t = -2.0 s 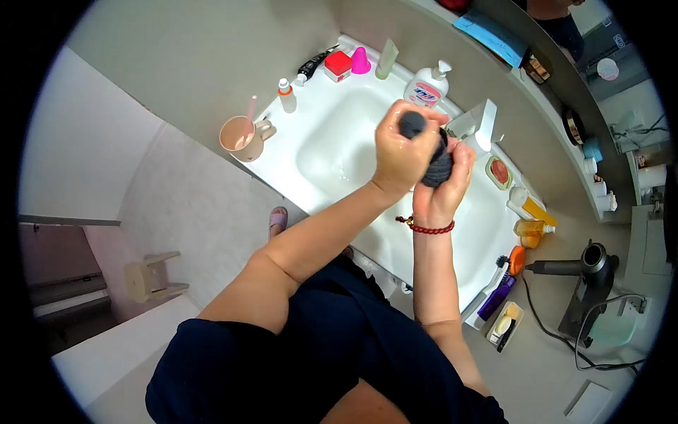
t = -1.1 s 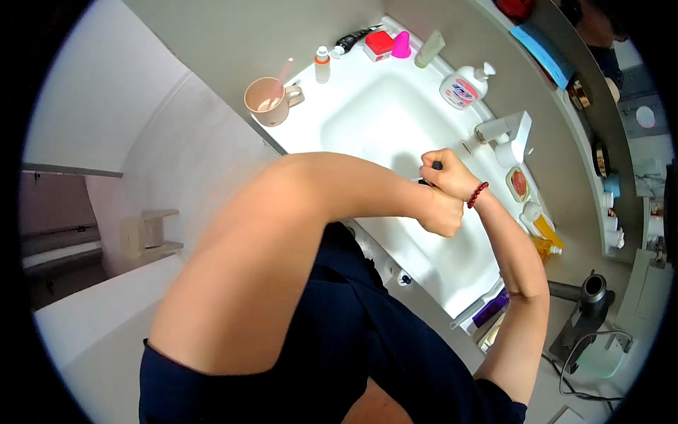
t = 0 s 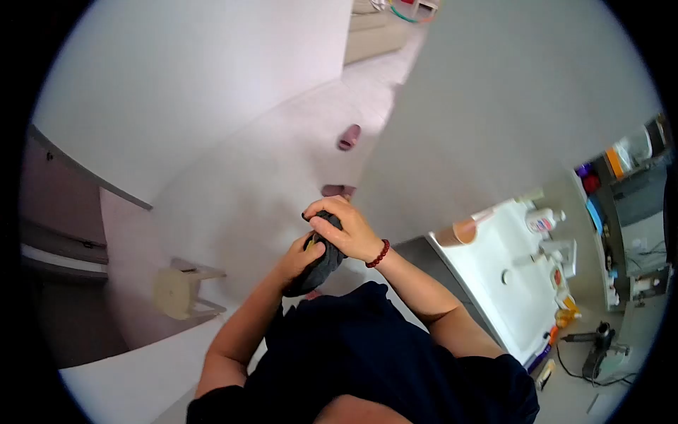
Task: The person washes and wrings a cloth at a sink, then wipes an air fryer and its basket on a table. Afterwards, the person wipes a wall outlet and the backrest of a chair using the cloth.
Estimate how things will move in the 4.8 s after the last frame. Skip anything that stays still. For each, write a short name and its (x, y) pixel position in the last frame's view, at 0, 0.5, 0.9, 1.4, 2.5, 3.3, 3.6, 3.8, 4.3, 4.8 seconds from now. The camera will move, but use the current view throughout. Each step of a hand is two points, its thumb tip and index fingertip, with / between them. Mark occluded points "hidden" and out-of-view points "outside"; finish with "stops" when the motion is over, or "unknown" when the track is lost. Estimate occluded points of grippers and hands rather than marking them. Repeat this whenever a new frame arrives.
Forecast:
dark gray and yellow cloth: (321, 254) (236, 122) (225, 81) (314, 19) (425, 9) (466, 13) (481, 24) (491, 24) (519, 49) (542, 69)
left hand: (324, 245)/(333, 236) (230, 115)/(227, 109) (216, 73)/(221, 72) (310, 16)/(312, 14) outside/(427, 3) (469, 7)/(470, 9) (485, 18)/(488, 21) (495, 24)/(498, 28) (522, 47)/(525, 52) (545, 71)/(545, 73)
right hand: (315, 223)/(312, 214) (227, 93)/(231, 101) (227, 76)/(229, 69) (318, 23)/(319, 25) (429, 15)/(433, 19) (468, 21)/(469, 22) (477, 29)/(478, 32) (492, 31)/(495, 33) (516, 48)/(516, 51) (541, 68)/(538, 67)

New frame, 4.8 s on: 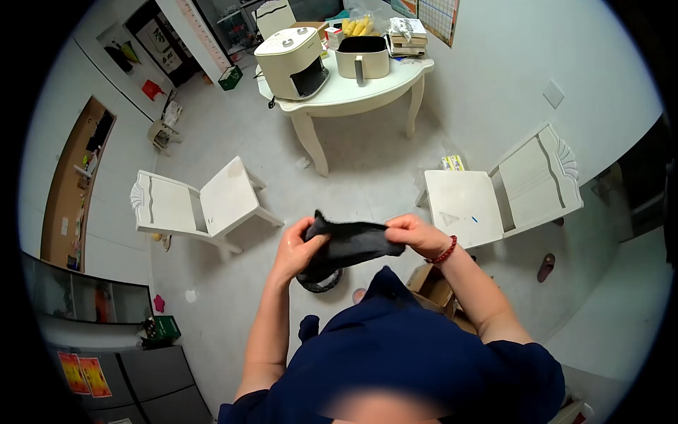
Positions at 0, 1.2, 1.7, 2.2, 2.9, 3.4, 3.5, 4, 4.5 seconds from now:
dark gray and yellow cloth: (350, 243) (312, 79) (303, 71) (304, 59) (297, 60) (297, 71) (292, 62) (296, 68) (296, 77)
left hand: (325, 236)/(325, 233) (306, 66)/(309, 66) (292, 66)/(293, 70) (287, 46)/(284, 38) stops
right hand: (384, 234)/(392, 246) (357, 86)/(355, 85) (313, 51)/(305, 57) (304, 51)/(302, 48) (297, 59)/(298, 57) (297, 70)/(299, 70) (292, 60)/(294, 59) (296, 67)/(298, 67) (296, 74)/(298, 76)

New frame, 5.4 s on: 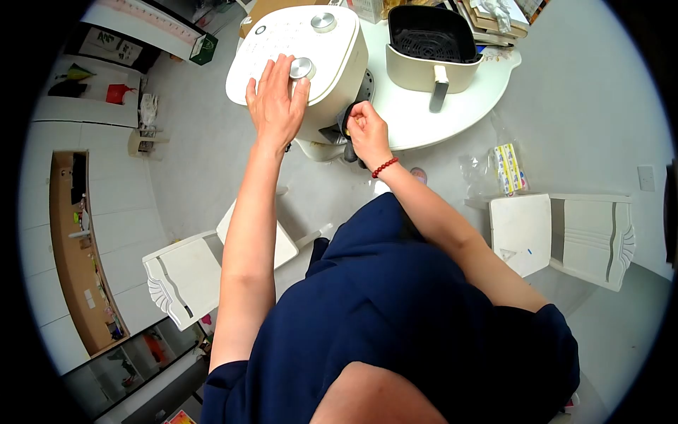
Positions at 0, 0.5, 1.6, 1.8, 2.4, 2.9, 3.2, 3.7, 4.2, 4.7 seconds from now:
dark gray and yellow cloth: (349, 132) (377, 105) (399, 65) (346, 40) (376, 89) (349, 107) (362, 119) (371, 125) (250, 130) (285, 148)
left hand: (307, 81)/(292, 57) (304, 83)/(290, 58) (335, 54)/(314, 35) (334, 54)/(312, 37) (272, 66)/(264, 43) (263, 65)/(262, 44) (261, 66)/(260, 45) (259, 85)/(256, 61) (222, 82)/(213, 77) (258, 135)/(257, 133)
right hand: (349, 121)/(350, 119) (354, 31)/(355, 30) (357, 9)/(352, 7) (346, 43)/(340, 39) (326, 53)/(324, 54) (328, 94)/(319, 91) (335, 64)/(327, 61) (346, 81)/(338, 85) (342, 77)/(331, 74) (444, 92)/(454, 88)

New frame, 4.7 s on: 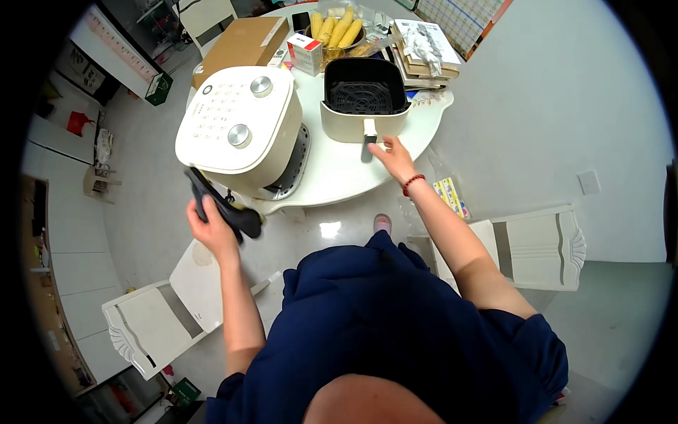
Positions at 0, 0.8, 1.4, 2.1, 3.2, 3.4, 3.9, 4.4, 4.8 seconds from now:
dark gray and yellow cloth: (228, 209) (390, 178) (395, 140) (428, 155) (412, 121) (404, 130) (402, 128) (416, 100) (422, 111)
left hand: (205, 198)/(203, 195) (395, 144)/(378, 139) (399, 95)/(390, 103) (406, 133)/(395, 135) (411, 106)/(396, 107) (409, 105)/(394, 107) (409, 106)/(392, 109) (411, 135)/(397, 115) (411, 136)/(400, 119)
right hand: (373, 145)/(383, 139) (392, 142)/(385, 147) (397, 150)/(404, 135) (441, 142)/(435, 143) (417, 106)/(414, 100) (405, 119)/(405, 115) (407, 116)/(404, 113) (417, 101)/(410, 91) (424, 114)/(414, 107)

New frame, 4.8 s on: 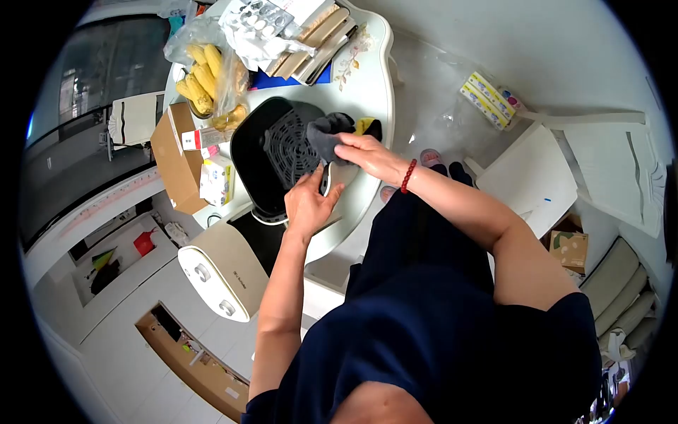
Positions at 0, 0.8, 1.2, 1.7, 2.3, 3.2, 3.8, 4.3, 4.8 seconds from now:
dark gray and yellow cloth: (332, 136) (336, 135) (358, 131) (358, 128) (343, 113) (360, 146) (350, 159) (361, 157) (356, 158)
cream air fryer basket with black interior: (282, 157) (288, 156) (295, 163) (297, 162) (303, 163) (301, 163) (296, 180) stops
left hand: (342, 184)/(319, 162) (358, 184)/(323, 135) (345, 214)/(330, 165) (342, 195)/(343, 167) (368, 169)/(352, 170) (367, 175)/(358, 170) (364, 174)/(344, 156) (356, 208)/(346, 180) (362, 187)/(339, 172)
right hand: (333, 148)/(319, 137) (339, 143)/(326, 119) (357, 113)/(345, 111) (347, 110)/(344, 109) (328, 96)/(324, 96) (328, 101)/(315, 96) (332, 127)/(317, 124) (350, 141)/(340, 135) (328, 133)/(319, 125)

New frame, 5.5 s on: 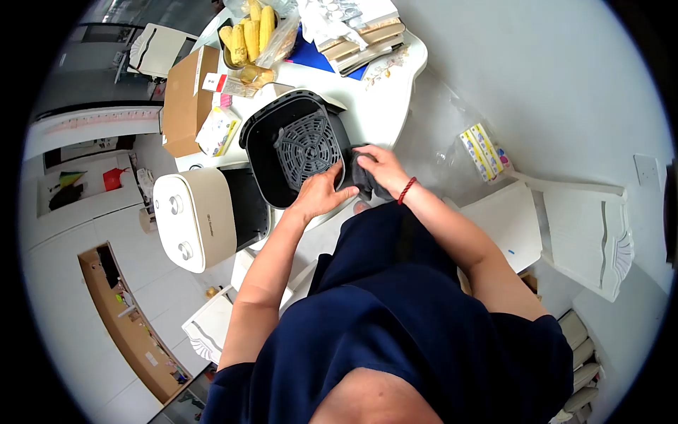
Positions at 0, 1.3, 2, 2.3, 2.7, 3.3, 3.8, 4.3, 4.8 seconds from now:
dark gray and yellow cloth: (367, 176) (368, 149) (372, 126) (355, 144) (335, 130) (361, 155) (357, 142) (352, 140) (346, 136)
cream air fryer basket with black interior: (297, 146) (297, 162) (308, 145) (299, 147) (288, 148) (286, 149) (291, 146) stops
left hand: (357, 190)/(337, 161) (338, 166)/(334, 149) (343, 188)/(338, 161) (349, 154)/(328, 130) (346, 160)/(323, 135) (341, 159)/(314, 129) (338, 163)/(321, 135) (338, 164)/(328, 139) (338, 163)/(326, 136)
right hand: (359, 158)/(354, 149) (361, 138)/(356, 132) (360, 118)/(358, 115) (344, 119)/(335, 113) (333, 113)/(325, 103) (355, 135)/(349, 130) (345, 123)/(343, 115) (351, 142)/(342, 129) (347, 145)/(333, 131)

